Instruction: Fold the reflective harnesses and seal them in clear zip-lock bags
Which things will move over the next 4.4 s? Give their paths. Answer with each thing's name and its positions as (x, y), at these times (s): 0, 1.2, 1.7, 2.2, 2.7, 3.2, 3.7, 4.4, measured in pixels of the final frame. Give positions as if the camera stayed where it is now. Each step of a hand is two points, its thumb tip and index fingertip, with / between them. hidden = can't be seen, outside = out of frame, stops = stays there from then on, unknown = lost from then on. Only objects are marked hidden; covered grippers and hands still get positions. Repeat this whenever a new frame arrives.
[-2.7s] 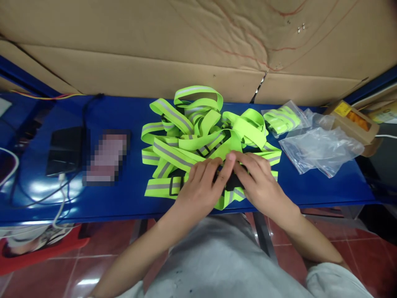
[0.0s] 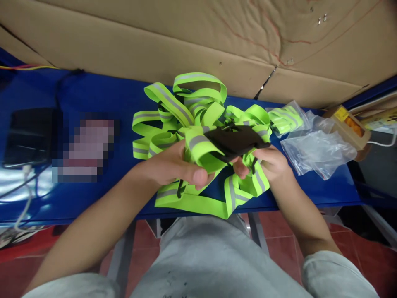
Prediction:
neon green reflective harness: (223, 161) (218, 158) (230, 118) hidden (212, 147) (211, 142) (208, 140) (210, 137)
left hand: (209, 173)/(219, 171) (237, 159)/(233, 131) (266, 116)/(264, 78) unknown

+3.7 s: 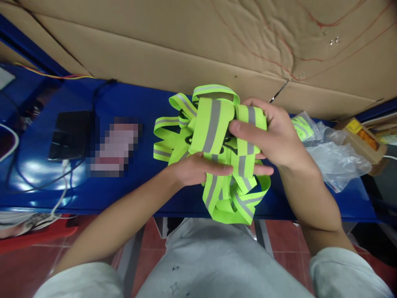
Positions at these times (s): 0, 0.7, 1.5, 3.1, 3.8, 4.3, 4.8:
neon green reflective harness: (228, 147) (231, 145) (226, 154) (224, 145) (233, 135) (236, 126) (224, 140)
left hand: (241, 172)/(269, 162) (201, 108)/(251, 134) (206, 119)/(230, 132) (219, 139)/(233, 122) (227, 147)/(238, 136) (242, 156)/(243, 140) (227, 129)/(233, 119)
right hand: (227, 123)/(231, 126) (237, 147)/(235, 108) (231, 161)/(215, 142) (236, 158)/(208, 123) (222, 136)/(223, 105) (232, 136)/(237, 100) (231, 138)/(217, 125)

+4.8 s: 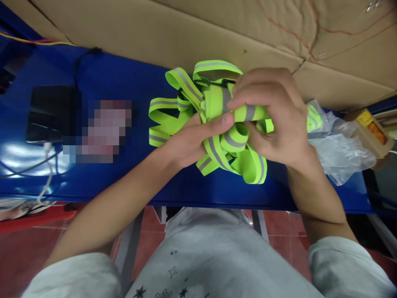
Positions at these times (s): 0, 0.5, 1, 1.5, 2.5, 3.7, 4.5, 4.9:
neon green reflective harness: (233, 124) (238, 125) (245, 120) (268, 92) (245, 109) (247, 104) (238, 135) (225, 111)
left hand: (237, 110)/(243, 100) (243, 140)/(239, 108) (243, 136)/(248, 107) (243, 125)/(239, 116) (218, 77)/(255, 93) (245, 141)/(247, 120) (236, 140)/(254, 90) (232, 104)/(224, 68)
right hand: (242, 122)/(226, 103) (242, 140)/(231, 92) (243, 127)/(232, 96) (299, 54)/(272, 70) (240, 114)/(243, 74) (249, 106)/(252, 66) (241, 98)/(226, 93) (250, 138)/(231, 130)

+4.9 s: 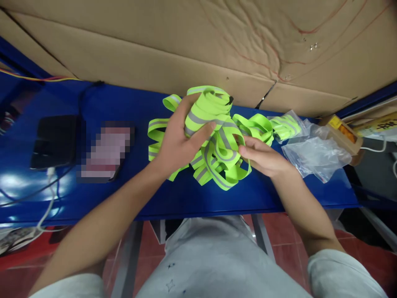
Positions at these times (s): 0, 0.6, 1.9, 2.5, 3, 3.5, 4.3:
neon green reflective harness: (214, 128) (227, 149) (221, 159) (245, 152) (245, 150) (237, 143) (230, 145)
left hand: (219, 123)/(210, 97) (220, 150)/(231, 125) (232, 184)/(238, 136) (234, 151)/(247, 133) (229, 180)/(250, 146) (239, 166)/(232, 126) (238, 158)/(228, 139)
right hand: (236, 148)/(221, 143) (224, 163)/(222, 161) (224, 178)/(226, 183) (242, 171)/(236, 159) (249, 160)/(233, 147) (246, 159)/(237, 120) (236, 158)/(238, 119)

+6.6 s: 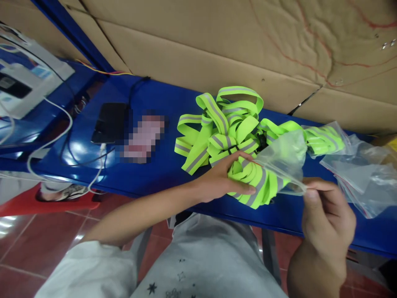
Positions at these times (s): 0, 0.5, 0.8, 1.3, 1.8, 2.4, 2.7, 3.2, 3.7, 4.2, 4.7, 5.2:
neon green reflective harness: (256, 180) (213, 185) (213, 184) (223, 199) (214, 191) (217, 188) (221, 185) (221, 185) (219, 176) (244, 172) (252, 165) (274, 229)
clear zip-lock bag: (284, 160) (254, 169) (251, 158) (255, 164) (250, 164) (243, 168) (241, 166) (238, 164) (239, 164) (252, 154) (254, 166) (282, 231)
left hand: (262, 196)/(254, 166) (220, 192)/(210, 167) (216, 187)/(212, 164) (224, 203)/(218, 173) (216, 187)/(215, 165) (215, 180)/(215, 165) (221, 186)/(215, 173) (226, 195)/(205, 177) (223, 188)/(199, 174) (226, 195)/(224, 167) (247, 191)/(249, 195) (273, 248)/(280, 170)
right hand: (301, 191)/(298, 189) (245, 206)/(241, 208) (235, 206)/(241, 201) (250, 206)/(255, 200) (245, 202)/(244, 202) (235, 212)/(234, 202) (238, 203)/(238, 203) (242, 206)/(252, 200) (230, 206)/(228, 207) (241, 192)/(254, 182) (255, 189)/(262, 199) (300, 203)/(300, 200)

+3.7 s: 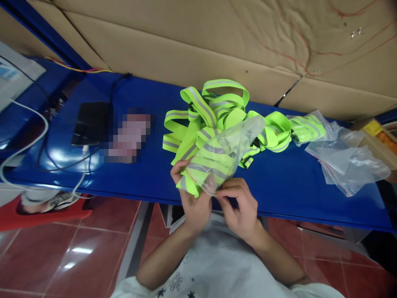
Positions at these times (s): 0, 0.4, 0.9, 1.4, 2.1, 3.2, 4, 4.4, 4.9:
neon green reflective harness: (208, 167) (231, 161) (239, 154) (257, 209) (229, 170) (228, 170) (226, 167) (223, 171) (224, 171)
clear zip-lock bag: (226, 154) (238, 143) (241, 155) (265, 210) (230, 170) (232, 165) (232, 164) (230, 167) (231, 167)
left hand: (212, 178)/(187, 167) (214, 184)/(212, 158) (235, 179)/(237, 182) (257, 226)/(259, 153) (249, 160)/(247, 136) (241, 142)/(238, 147) (232, 130)/(240, 145) (225, 130)/(235, 143) (231, 131)/(239, 143)
right hand: (220, 196)/(218, 196) (230, 182)/(242, 170) (244, 177)/(251, 186) (280, 183)/(282, 181) (237, 172)/(237, 164) (255, 161)/(267, 163) (263, 155)/(268, 161) (258, 157)/(264, 159) (257, 156)/(261, 159)

